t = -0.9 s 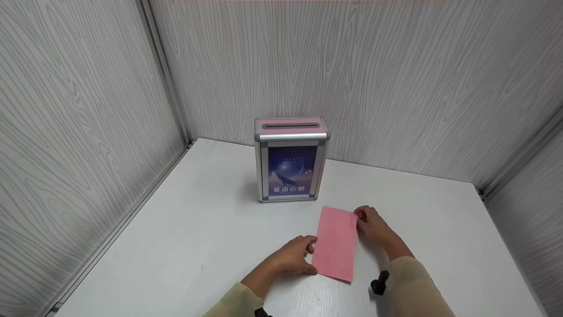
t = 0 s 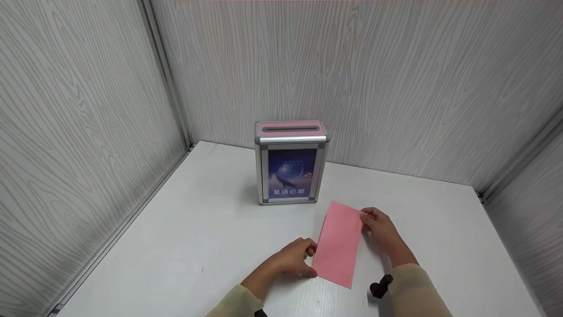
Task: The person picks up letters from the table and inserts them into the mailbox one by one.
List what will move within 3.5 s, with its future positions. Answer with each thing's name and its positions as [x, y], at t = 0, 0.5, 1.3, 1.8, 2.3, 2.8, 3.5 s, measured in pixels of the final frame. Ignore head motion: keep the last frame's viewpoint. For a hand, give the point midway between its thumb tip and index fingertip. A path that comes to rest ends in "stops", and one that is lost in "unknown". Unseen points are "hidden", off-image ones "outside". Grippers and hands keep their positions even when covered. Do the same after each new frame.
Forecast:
pink envelope: [339, 244] [337, 243] [341, 228] [338, 220] [333, 219] [325, 225] [320, 214]
left hand: [314, 258] [311, 260] [309, 251] [306, 245] [308, 225] [308, 194] [300, 184]
right hand: [356, 210] [355, 210] [364, 193] [362, 183] [356, 182] [346, 188] [337, 192]

